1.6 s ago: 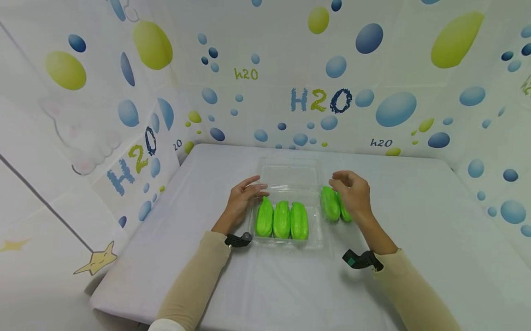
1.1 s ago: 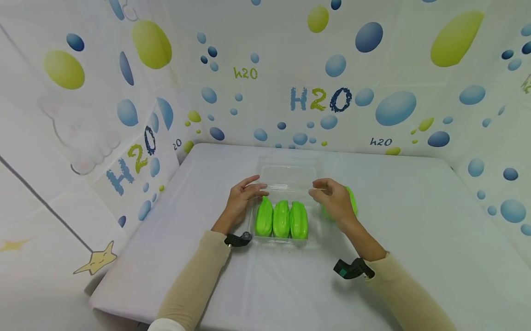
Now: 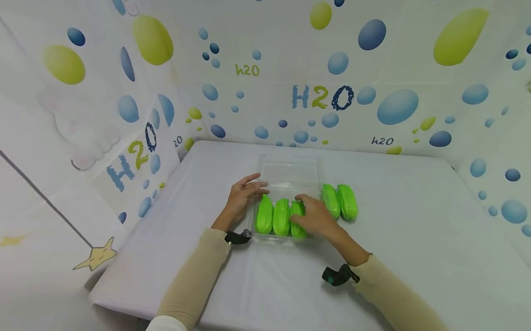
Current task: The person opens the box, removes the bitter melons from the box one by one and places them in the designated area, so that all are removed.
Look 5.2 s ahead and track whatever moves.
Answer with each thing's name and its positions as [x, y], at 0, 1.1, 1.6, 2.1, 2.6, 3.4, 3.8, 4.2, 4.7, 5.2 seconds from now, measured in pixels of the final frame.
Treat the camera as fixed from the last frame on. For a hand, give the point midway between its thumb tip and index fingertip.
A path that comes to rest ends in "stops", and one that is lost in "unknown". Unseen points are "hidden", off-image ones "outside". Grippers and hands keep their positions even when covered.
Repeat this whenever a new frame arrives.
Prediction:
green bitter melon: [297, 219] [295, 217] [294, 216] [296, 217] [295, 214] [296, 211] [298, 205] [299, 201] [299, 201] [308, 194]
right hand: [286, 207] [287, 213] [286, 212] [286, 212] [287, 208] [287, 206] [286, 197] [287, 194] [288, 193] [297, 187]

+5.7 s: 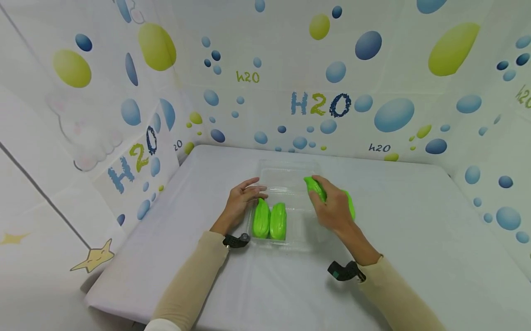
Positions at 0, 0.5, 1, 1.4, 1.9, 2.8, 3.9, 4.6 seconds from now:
green bitter melon: [317, 190] [331, 186] [349, 182] [360, 189] [362, 197] [360, 205] stops
right hand: [306, 183] [320, 178] [340, 173] [353, 175] [355, 182] [350, 191] [320, 184] [272, 207]

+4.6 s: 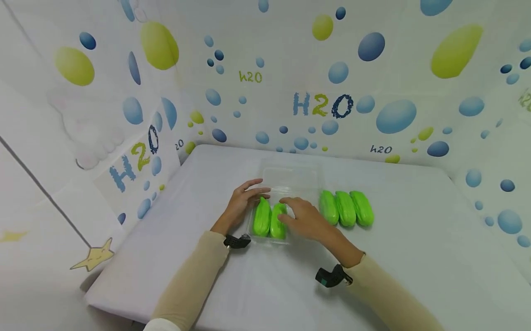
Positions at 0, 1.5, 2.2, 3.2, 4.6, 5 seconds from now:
green bitter melon: [278, 222] [279, 220] [280, 218] [284, 212] [302, 202] [317, 194]
right hand: [273, 208] [271, 215] [274, 215] [273, 208] [291, 198] [306, 192]

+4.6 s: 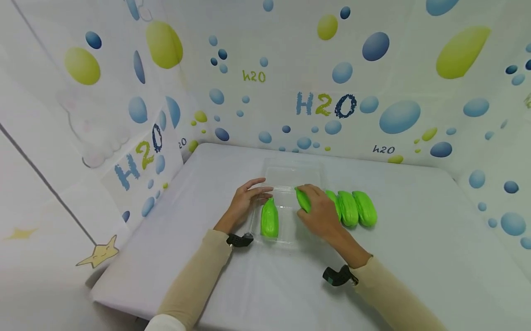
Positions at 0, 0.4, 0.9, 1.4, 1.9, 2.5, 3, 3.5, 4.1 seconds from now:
green bitter melon: [304, 201] [320, 194] [337, 190] [350, 188] [366, 187] [377, 193] [380, 200] [378, 205] [378, 206]
right hand: [294, 198] [309, 192] [325, 185] [338, 183] [354, 182] [366, 183] [370, 186] [372, 189] [375, 190]

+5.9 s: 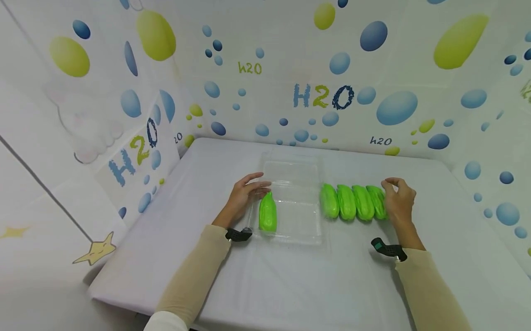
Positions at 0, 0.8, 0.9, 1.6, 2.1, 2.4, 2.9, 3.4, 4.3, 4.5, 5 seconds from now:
green bitter melon: [268, 212] [268, 212] [268, 212] [268, 212] [268, 212] [268, 212] [266, 214] [266, 214] [268, 212] [269, 209] [272, 201]
right hand: [379, 180] [340, 163] [334, 164] [286, 189] [270, 202] [262, 206] [254, 208] [252, 209] [253, 200] [255, 198] [259, 200]

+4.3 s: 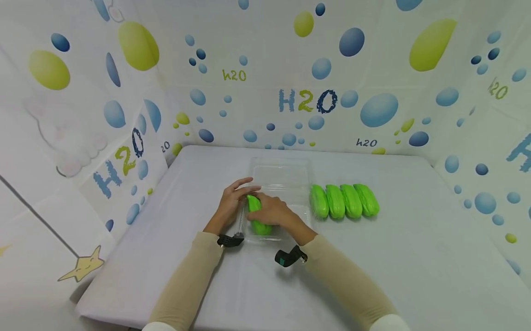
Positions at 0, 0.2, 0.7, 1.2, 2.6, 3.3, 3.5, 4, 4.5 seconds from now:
green bitter melon: [259, 215] [259, 213] [262, 204] [268, 204] [294, 189] [315, 183] [322, 180] [346, 172] [367, 170]
right hand: [243, 204] [245, 203] [249, 204] [259, 201] [284, 185] [306, 177] [314, 174] [338, 163] [363, 160]

